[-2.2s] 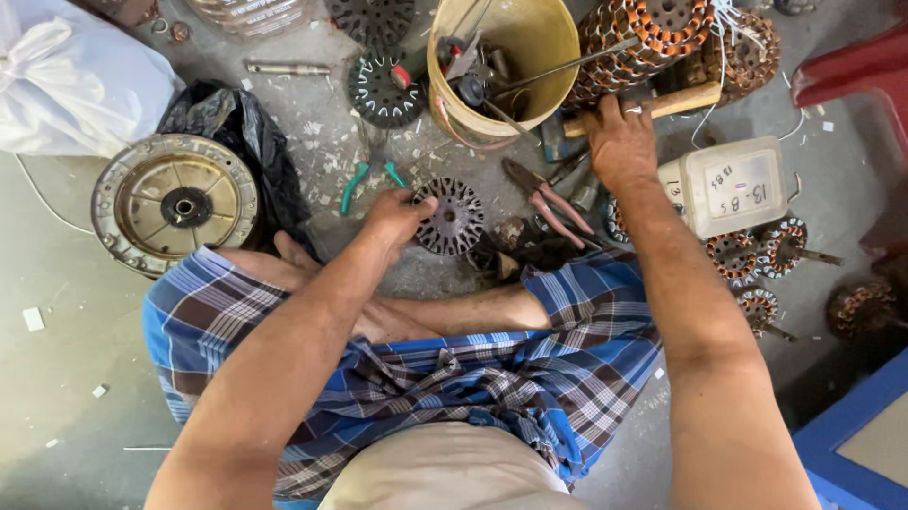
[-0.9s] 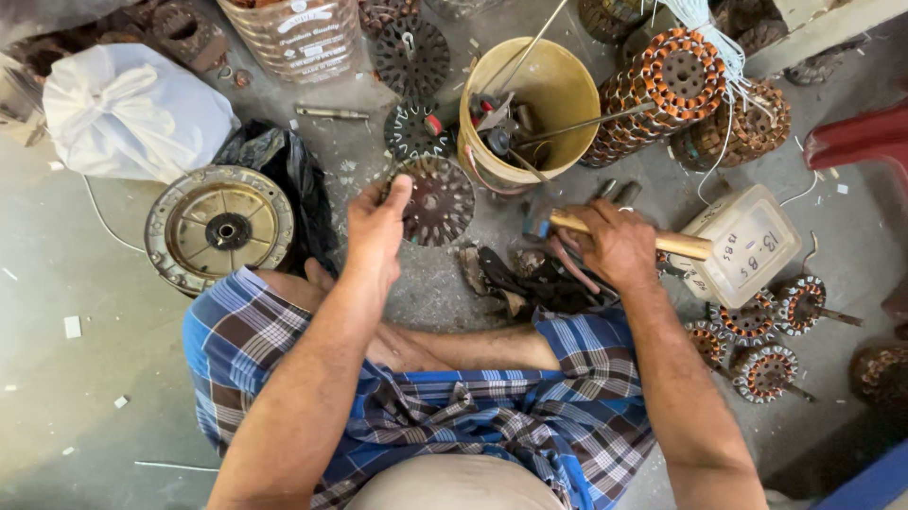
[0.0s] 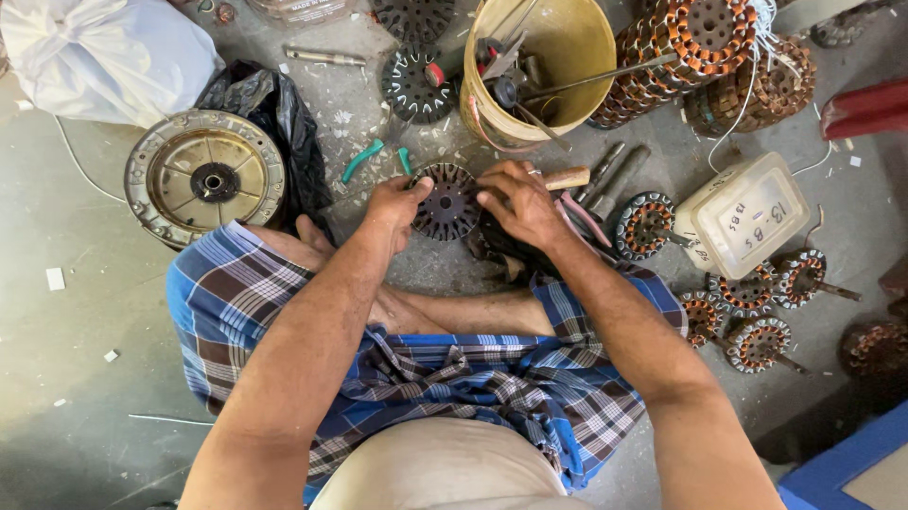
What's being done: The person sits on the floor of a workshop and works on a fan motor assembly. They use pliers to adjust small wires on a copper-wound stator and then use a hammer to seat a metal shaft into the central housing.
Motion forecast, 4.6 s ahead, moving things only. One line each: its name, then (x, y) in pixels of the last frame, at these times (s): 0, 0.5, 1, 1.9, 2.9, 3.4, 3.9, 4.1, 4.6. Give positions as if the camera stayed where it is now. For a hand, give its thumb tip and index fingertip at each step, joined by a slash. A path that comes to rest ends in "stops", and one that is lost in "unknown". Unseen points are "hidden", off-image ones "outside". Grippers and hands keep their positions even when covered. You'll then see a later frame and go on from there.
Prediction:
bare slotted stator core: (445, 201) (451, 199) (457, 203) (470, 194) (476, 188) (472, 192) (475, 180) (475, 174) (463, 173)
blue-headed hammer with light wooden handle: (546, 181) (545, 181) (575, 186) (544, 172) stops
ball-peen hammer with dark handle: hidden hidden hidden hidden outside outside (641, 58) (653, 112) (523, 182)
left hand: (431, 181)/(429, 182) (436, 180)/(431, 179) (441, 180)/(428, 179) (482, 230)/(439, 161) (493, 235)/(455, 145) (483, 241)/(442, 146) (485, 232)/(440, 142) (484, 225)/(439, 135) (479, 224)/(438, 136)
right hand: (483, 200)/(483, 183) (487, 207)/(487, 182) (505, 219)/(501, 193) (597, 273)/(614, 250) (617, 221)/(618, 207) unknown

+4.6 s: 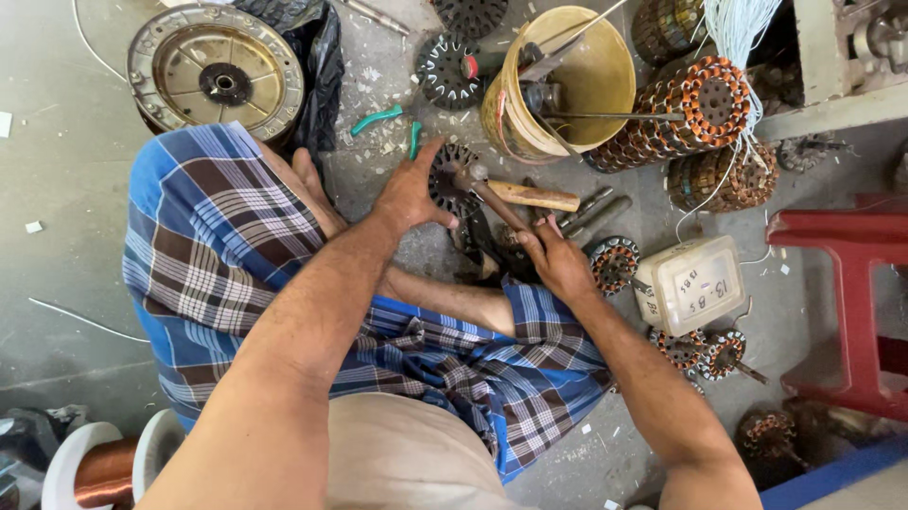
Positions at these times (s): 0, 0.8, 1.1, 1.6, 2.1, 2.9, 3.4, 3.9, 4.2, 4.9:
bare slotted stator core: (453, 177) (454, 178) (462, 182) (453, 175) (460, 176) (460, 181) (461, 183) (473, 178) (473, 163) (449, 183)
ball-peen hammer with dark handle: (499, 207) (509, 201) (550, 212) (507, 196) (524, 201) (550, 191) (545, 202) (548, 196) (564, 202) (506, 210)
left hand: (453, 229)/(441, 136) (453, 229)/(442, 136) (454, 229)/(444, 139) (452, 227)/(442, 136) (454, 227)/(444, 137) (453, 227)/(442, 138) (452, 233)/(443, 137) (463, 224)/(469, 181) (464, 165)/(454, 150) (432, 164)/(423, 173)
right hand: (525, 236)/(536, 223) (540, 227)/(548, 219) (558, 230)/(560, 222) (534, 228)/(545, 221) (539, 236)/(549, 223) (549, 227)/(548, 227) (555, 235)/(553, 234) (558, 231)/(552, 239) (570, 235)/(562, 242) (531, 237)/(534, 229)

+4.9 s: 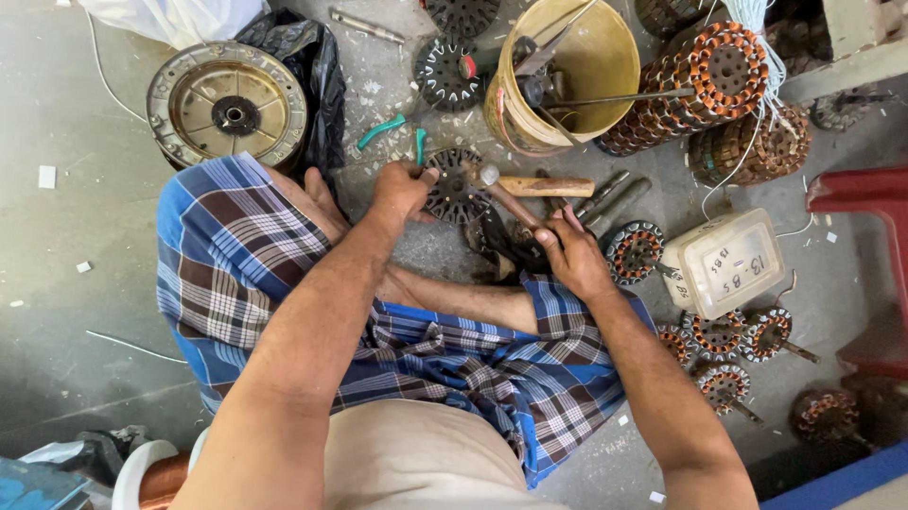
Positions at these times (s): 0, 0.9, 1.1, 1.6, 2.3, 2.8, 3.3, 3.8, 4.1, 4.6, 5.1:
bare slotted stator core: (455, 186) (462, 186) (458, 183) (458, 183) (461, 185) (455, 181) (513, 251) (486, 232) (491, 240) (489, 262) (484, 259)
ball-peen hammer with dark handle: (514, 207) (561, 184) (502, 202) (529, 195) (522, 204) (554, 212) (591, 236) stops
left hand: (435, 169)/(429, 179) (440, 174)/(431, 178) (441, 170)/(433, 174) (437, 170)/(429, 174) (441, 173)/(429, 180) (442, 181)/(426, 156) (467, 285)/(493, 257) (452, 243)/(453, 216) (452, 253)/(448, 227) (441, 266)/(454, 244) (447, 276)/(455, 252)
right hand: (541, 231)/(544, 223) (550, 223)/(558, 223) (532, 221)/(547, 219) (542, 222)/(554, 214) (540, 231)/(559, 226) (563, 232)/(593, 231) (550, 240)/(525, 224) (508, 250)/(521, 218) (503, 259)/(521, 237) (525, 287)/(522, 258) (501, 290)/(507, 261)

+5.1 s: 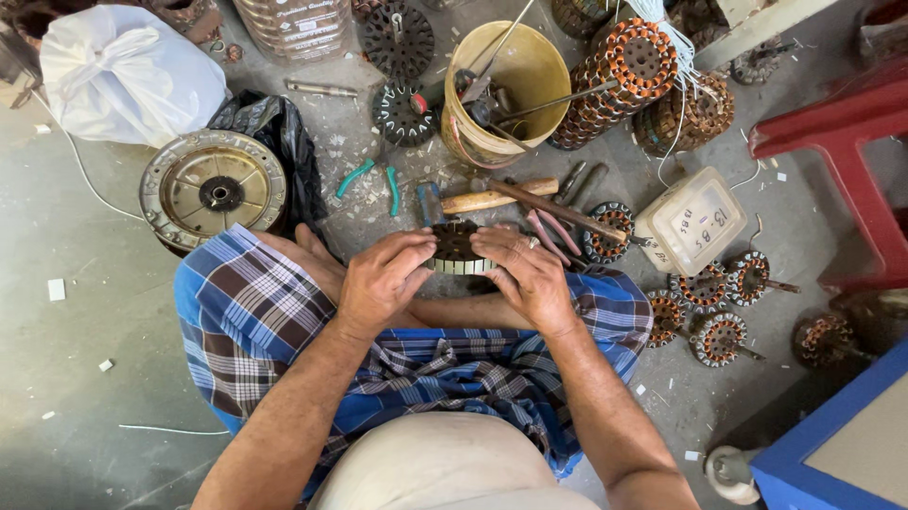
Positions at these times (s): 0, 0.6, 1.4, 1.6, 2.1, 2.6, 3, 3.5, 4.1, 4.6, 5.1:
bare slotted stator core: (458, 248) (456, 246) (465, 238) (462, 240) (458, 257) (456, 269) (450, 271) (452, 269) (457, 256) (438, 234) (429, 227)
left hand: (431, 271)/(431, 247) (433, 216)/(422, 190) (454, 263)/(449, 234) (454, 264)/(448, 237) (454, 270)/(451, 243) (457, 255)/(450, 231) (444, 244)/(442, 235) (445, 242)/(438, 230) (455, 256)/(449, 244) (428, 224)/(427, 220) (404, 209)/(414, 213)
right hand: (481, 272)/(478, 244) (484, 239)/(484, 235) (476, 257)/(489, 205) (474, 262)/(473, 231) (465, 266)/(465, 243) (469, 258)/(471, 240) (469, 256)/(466, 235) (465, 255)/(462, 235) (477, 248)/(473, 235) (570, 190)/(569, 184) (566, 179)/(587, 165)

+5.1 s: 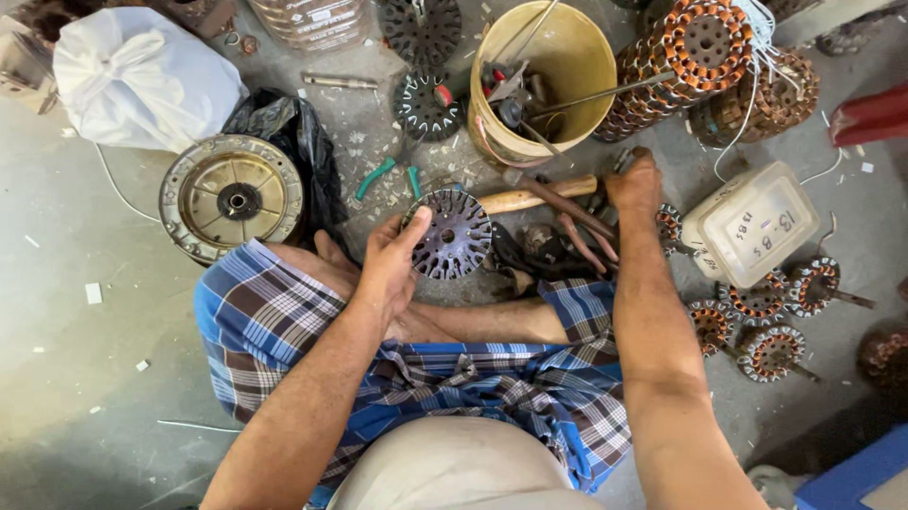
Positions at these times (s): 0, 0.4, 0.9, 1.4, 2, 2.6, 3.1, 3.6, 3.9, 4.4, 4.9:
bare slotted stator core: (448, 234) (457, 233) (457, 237) (459, 242) (456, 244) (440, 248) (449, 244) (438, 243) (430, 239) (421, 236) (405, 235)
hollow steel shaft: (621, 162) (650, 191) (499, 240) (488, 240) (477, 245) (465, 251) (467, 231) (448, 225) (429, 228) (403, 227) (349, 220)
dark metal pipe: (638, 184) (638, 184) (638, 184) (638, 184) (638, 184) (638, 184) (638, 184) (638, 184) (638, 184) (637, 197) (619, 191)
left hand: (422, 214)/(433, 216) (428, 214)/(442, 211) (434, 217)/(444, 222) (440, 218)/(450, 225) (436, 218)/(447, 221) (429, 220)/(436, 227) (433, 220)/(440, 220) (415, 213)/(426, 215) (409, 209)/(418, 206) (396, 212)/(403, 211) (374, 201)/(391, 202)
right hand: (608, 170)/(634, 155) (657, 191)/(666, 186) (511, 236)/(532, 224) (485, 240)/(511, 235) (471, 249)/(498, 231) (454, 255)/(471, 233) (467, 256)/(496, 205) (474, 270)/(492, 231) (476, 272)/(488, 237) (667, 193)/(649, 175) (651, 195)/(618, 180)

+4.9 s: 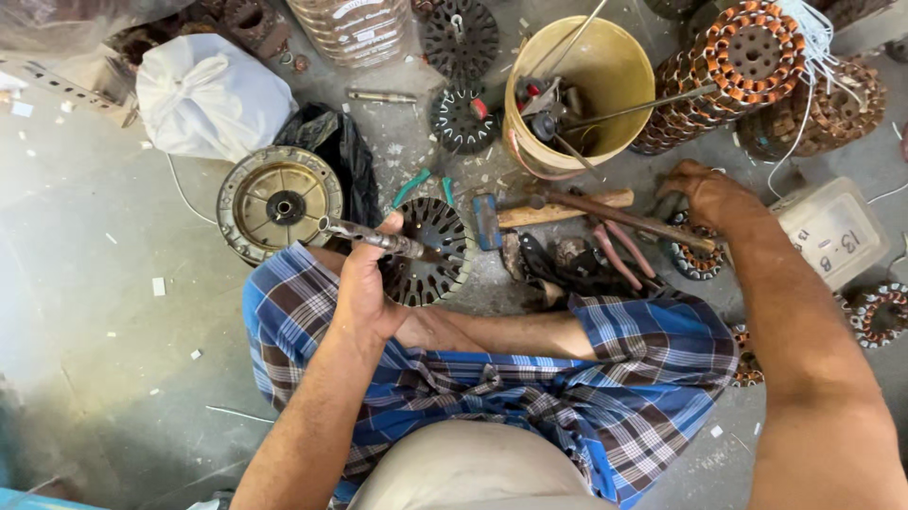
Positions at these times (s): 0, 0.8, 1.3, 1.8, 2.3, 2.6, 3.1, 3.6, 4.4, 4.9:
bare slotted stator core: (423, 251) (406, 238) (377, 238) (392, 217) (410, 220) (432, 224) (471, 237) (474, 235) (472, 248) (479, 243)
hollow steel shaft: (372, 237) (347, 222) (322, 220) (365, 198) (390, 206) (419, 209) (483, 236) (480, 225) (460, 228) (464, 218)
dark metal pipe: (664, 205) (580, 237) (456, 215) (464, 223) (471, 230) (487, 241) hidden hidden hidden hidden
left hand: (394, 219)/(411, 220) (371, 224)/(372, 216) (342, 220)/(349, 215) (358, 196)/(366, 190) (376, 201)/(385, 195) (403, 198)/(415, 194) (448, 204)/(461, 207) (451, 202)/(462, 207) (478, 236)/(478, 213) (481, 232)/(476, 214)
right hand: (696, 210)/(660, 194) (570, 265)/(587, 231) (450, 245)/(454, 213) (432, 243)/(428, 218) (467, 247)/(473, 223) (477, 249)/(481, 226) (513, 239)/(509, 221) (509, 238)/(505, 224) (537, 242)/(529, 228) (554, 209)/(546, 197)

